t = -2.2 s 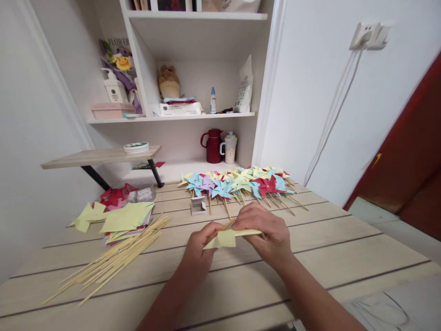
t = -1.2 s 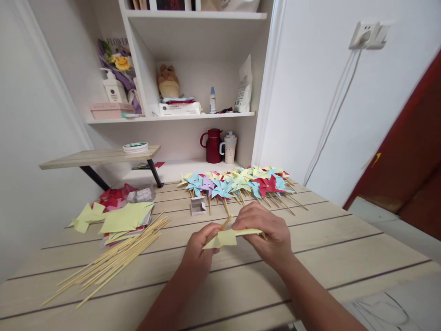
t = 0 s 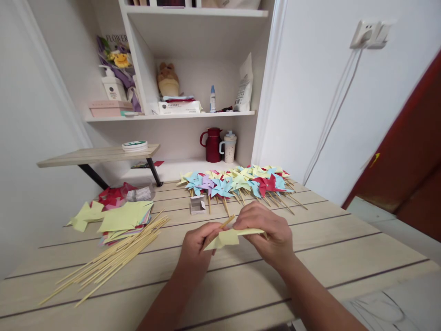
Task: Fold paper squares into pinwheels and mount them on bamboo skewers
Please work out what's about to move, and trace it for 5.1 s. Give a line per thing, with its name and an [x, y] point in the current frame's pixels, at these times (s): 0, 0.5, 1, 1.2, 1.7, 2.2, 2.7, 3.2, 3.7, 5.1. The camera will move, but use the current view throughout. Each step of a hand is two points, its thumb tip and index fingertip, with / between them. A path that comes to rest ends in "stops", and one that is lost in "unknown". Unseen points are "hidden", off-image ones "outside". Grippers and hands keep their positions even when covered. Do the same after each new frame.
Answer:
yellow paper pinwheel on a bamboo skewer: [229, 236] [230, 237] [230, 236] [231, 235] [230, 236] [233, 239] [237, 243] [236, 245] [237, 247] [184, 199]
left hand: [221, 230]/[230, 233] [222, 234]/[232, 231] [221, 234]/[230, 230] [220, 234]/[231, 230] [211, 237]/[227, 228] [213, 244]/[221, 232] [213, 245]/[219, 231] [214, 245]/[221, 231] [209, 241]/[221, 232] [193, 213]/[193, 209]
right hand: [239, 228]/[234, 229] [240, 230]/[235, 230] [240, 229]/[234, 229] [240, 229]/[235, 230] [239, 230]/[234, 231] [239, 236]/[248, 234] [240, 238]/[243, 231] [246, 236]/[241, 237] [247, 239]/[244, 233] [200, 243]/[198, 244]

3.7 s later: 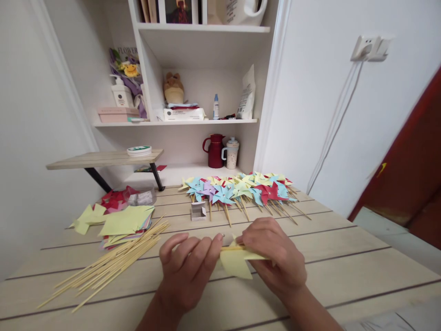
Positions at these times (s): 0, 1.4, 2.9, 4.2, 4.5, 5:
yellow paper pinwheel on a bamboo skewer: [237, 257] [186, 205] [253, 185] [249, 185] stops
left hand: [209, 249]/[222, 240] [194, 219]/[194, 215] [174, 223]/[177, 219] [177, 223]/[181, 219] stops
right hand: [247, 249]/[244, 243] [200, 250]/[198, 252] [268, 222]/[269, 226] [265, 219]/[268, 220] [266, 210]/[268, 215] [267, 216]/[270, 216]

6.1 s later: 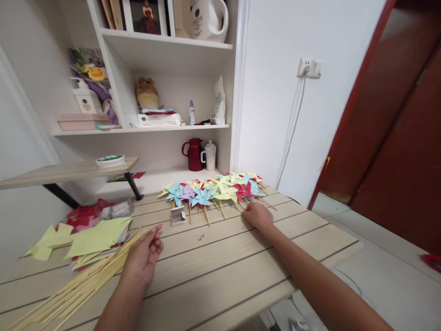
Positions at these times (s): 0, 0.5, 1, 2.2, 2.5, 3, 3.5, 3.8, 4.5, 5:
left hand: [156, 232]/[160, 227] [156, 232]/[160, 227] [156, 232]/[160, 227] [157, 232]/[161, 226] [157, 232]/[160, 227] [156, 233]/[159, 228] [158, 232]/[161, 229] [158, 232]/[161, 231] [74, 239]/[79, 229] [112, 248]/[112, 233]
right hand: [247, 215]/[246, 215] [245, 213]/[246, 214] [240, 207]/[247, 216] [238, 211]/[244, 215] [237, 210]/[244, 215] [245, 199]/[244, 201] [219, 240]/[221, 243] stops

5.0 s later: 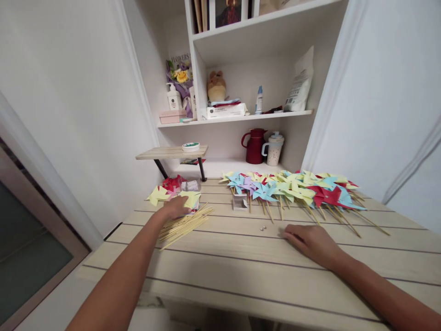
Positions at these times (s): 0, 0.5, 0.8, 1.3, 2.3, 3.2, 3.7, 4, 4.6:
yellow paper square with diagonal slits: [187, 199] [187, 200] [185, 200] [185, 199] [244, 207] [251, 203] [250, 208] [264, 196] [252, 204]
left hand: [190, 209]/[188, 199] [181, 204]/[184, 196] [185, 206]/[185, 196] [179, 195]/[182, 198] [238, 198]/[240, 194] [242, 208]/[243, 215] [243, 210]/[244, 217] [232, 203]/[248, 214] [248, 211]/[261, 219]
right hand: [285, 234]/[287, 241] [285, 233]/[286, 238] [285, 233]/[286, 237] [285, 233]/[286, 237] [248, 206]/[244, 197] [257, 204]/[254, 205] [260, 206]/[259, 204] [269, 201]/[272, 203] [264, 201]/[257, 189]

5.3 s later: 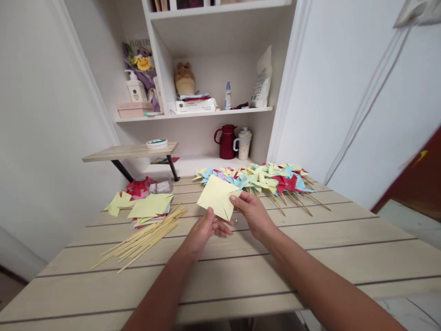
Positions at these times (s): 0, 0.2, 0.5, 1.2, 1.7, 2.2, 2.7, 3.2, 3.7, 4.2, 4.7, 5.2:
yellow paper square with diagonal slits: [218, 198] [223, 196] [226, 207] [195, 203] [202, 202] [203, 201] [206, 200] [205, 198] [205, 199] [225, 218] [224, 196] [209, 207]
left hand: [212, 207]/[230, 215] [197, 200]/[216, 199] [195, 198]/[217, 197] [195, 203]/[198, 196] [200, 203]/[209, 194] [201, 203]/[208, 192] [204, 203]/[212, 192] [203, 203]/[212, 192] [204, 203]/[213, 196] [222, 218]/[226, 211] [210, 207]/[215, 198] [206, 207]/[208, 198]
right hand: [230, 197]/[229, 201] [235, 191]/[235, 197] [236, 195]/[238, 203] [227, 207]/[222, 195] [220, 213]/[214, 212] [219, 216]/[209, 211] [221, 211]/[215, 212] [223, 208]/[218, 210] [231, 204]/[224, 208] [231, 205]/[232, 200] [236, 192]/[241, 196] [230, 202]/[232, 190]

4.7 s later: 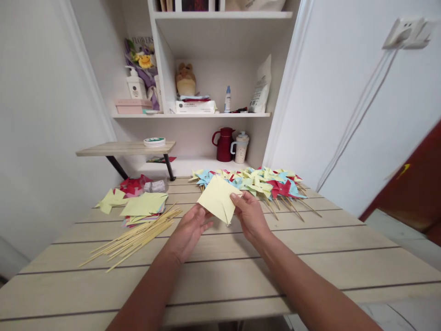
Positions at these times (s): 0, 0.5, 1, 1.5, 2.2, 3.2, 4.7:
yellow paper square with diagonal slits: [219, 198] [204, 208] [203, 206] [207, 202] [211, 207] [217, 215] [221, 209]
left hand: [204, 208]/[210, 199] [200, 208]/[203, 199] [200, 207]/[202, 196] [204, 207]/[211, 198] [214, 215]/[216, 201] [220, 222]/[218, 211] [219, 216]/[217, 222]
right hand: [231, 194]/[235, 198] [224, 204]/[227, 192] [212, 218]/[208, 210] [212, 214]/[212, 216] [214, 211]/[215, 210] [218, 208]/[221, 213] [229, 197]/[223, 211]

